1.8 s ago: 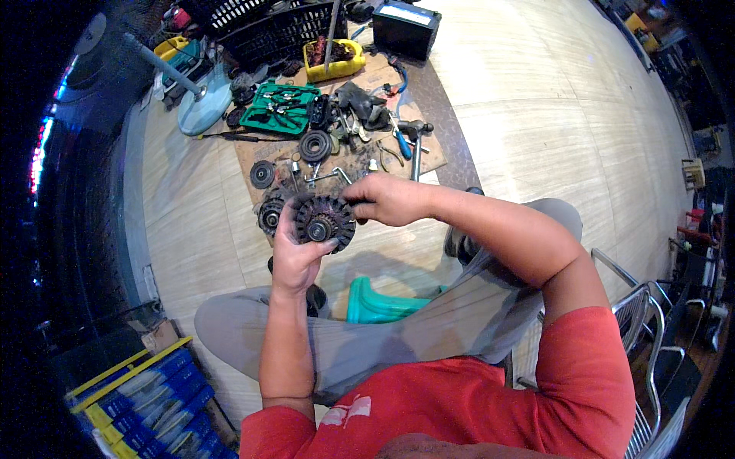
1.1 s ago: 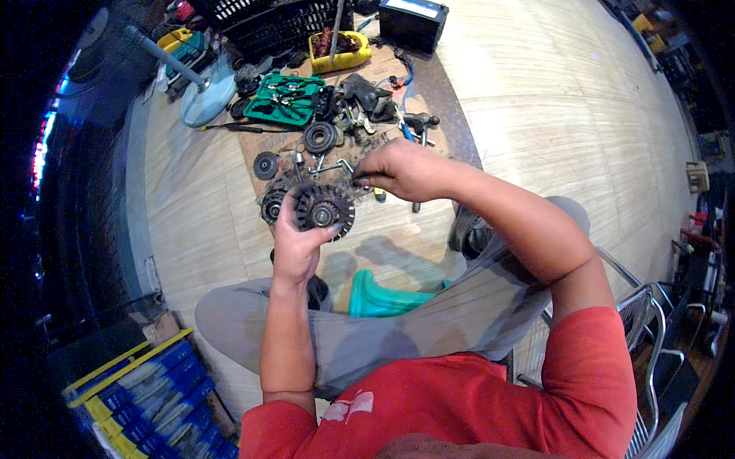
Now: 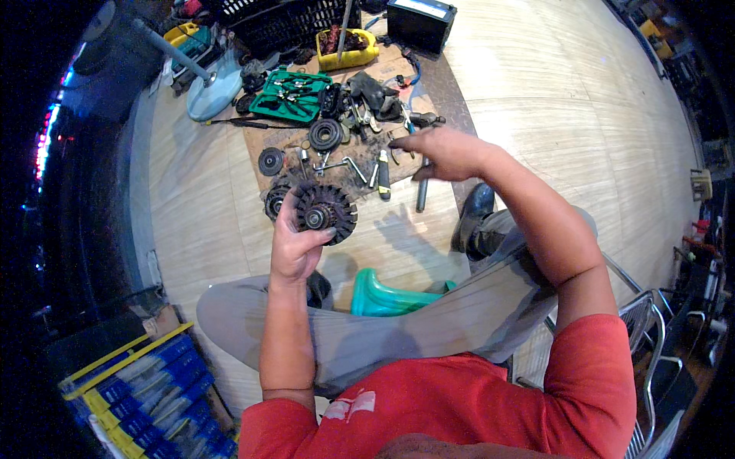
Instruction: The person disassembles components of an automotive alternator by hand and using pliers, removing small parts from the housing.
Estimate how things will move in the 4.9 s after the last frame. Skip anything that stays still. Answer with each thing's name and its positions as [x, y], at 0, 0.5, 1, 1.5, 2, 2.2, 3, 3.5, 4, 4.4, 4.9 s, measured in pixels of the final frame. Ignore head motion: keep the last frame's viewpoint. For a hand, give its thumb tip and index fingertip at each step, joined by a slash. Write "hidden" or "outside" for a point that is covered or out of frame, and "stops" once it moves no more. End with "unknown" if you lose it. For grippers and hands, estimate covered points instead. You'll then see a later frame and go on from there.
dark finned alternator rotor: [325, 213] [325, 215] [325, 216] [314, 205] [322, 207] [329, 213] [323, 211] [331, 216] [320, 213] [328, 213] [342, 221]
small dark piece of sandpaper: [376, 181] [361, 183] [362, 176] [357, 203] hidden hidden hidden [360, 189] [354, 196] [351, 201] [354, 196]
right hand: [418, 172]/[397, 145] [361, 202]/[350, 188] [358, 194]/[361, 183] [362, 212]/[365, 201] [359, 220]/[359, 203] [360, 202]/[364, 192] [356, 206]/[357, 198] [365, 197]/[368, 187] [367, 215]/[355, 185] [365, 221]/[350, 200] [357, 204]/[358, 194]

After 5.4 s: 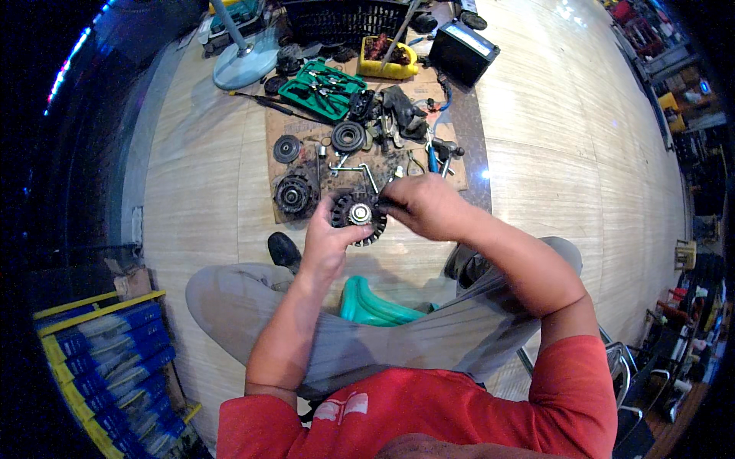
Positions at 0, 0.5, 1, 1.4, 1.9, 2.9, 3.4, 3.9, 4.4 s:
dark finned alternator rotor: [358, 218] [353, 211] [378, 233] [359, 216] [375, 225] [356, 210] [373, 227] [360, 216] [353, 210]
left hand: [369, 230]/[355, 192] [368, 221]/[349, 189] [383, 251]/[375, 199] [372, 226]/[356, 193] [384, 239]/[372, 201] [368, 221]/[354, 188] [380, 242]/[370, 199] [374, 228]/[359, 192] [368, 218]/[352, 189]

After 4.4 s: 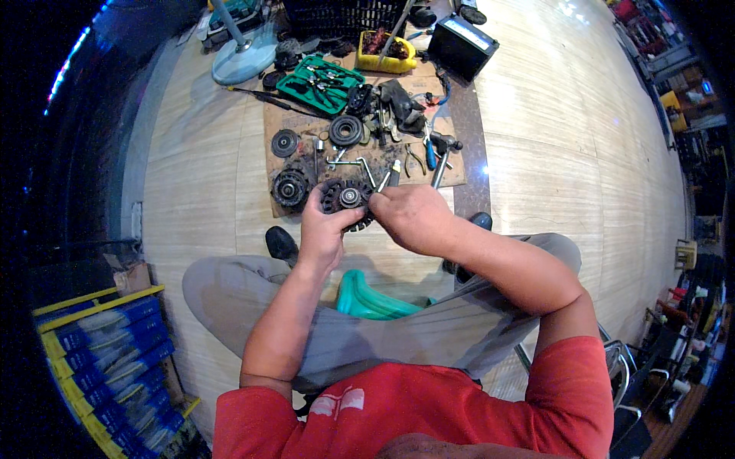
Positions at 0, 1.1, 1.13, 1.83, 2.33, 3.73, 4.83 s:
dark finned alternator rotor: [347, 203] [342, 216] [345, 216] [334, 188] [313, 170] hidden hidden
small dark piece of sandpaper: hidden [441, 124] [440, 121] [452, 137] [452, 119] [390, 89] [370, 92]
left hand: [361, 211]/[345, 182] [355, 213]/[337, 203] [355, 215]/[336, 206] [341, 188]/[322, 177] [450, 166]/[449, 147] [364, 89]/[367, 87] [353, 69]/[360, 66]
right hand: [383, 213]/[387, 207] [450, 131]/[455, 125] [447, 130]/[452, 124] [454, 145]/[460, 141] [448, 129]/[454, 124] [390, 110]/[396, 103] [379, 116]/[380, 125]

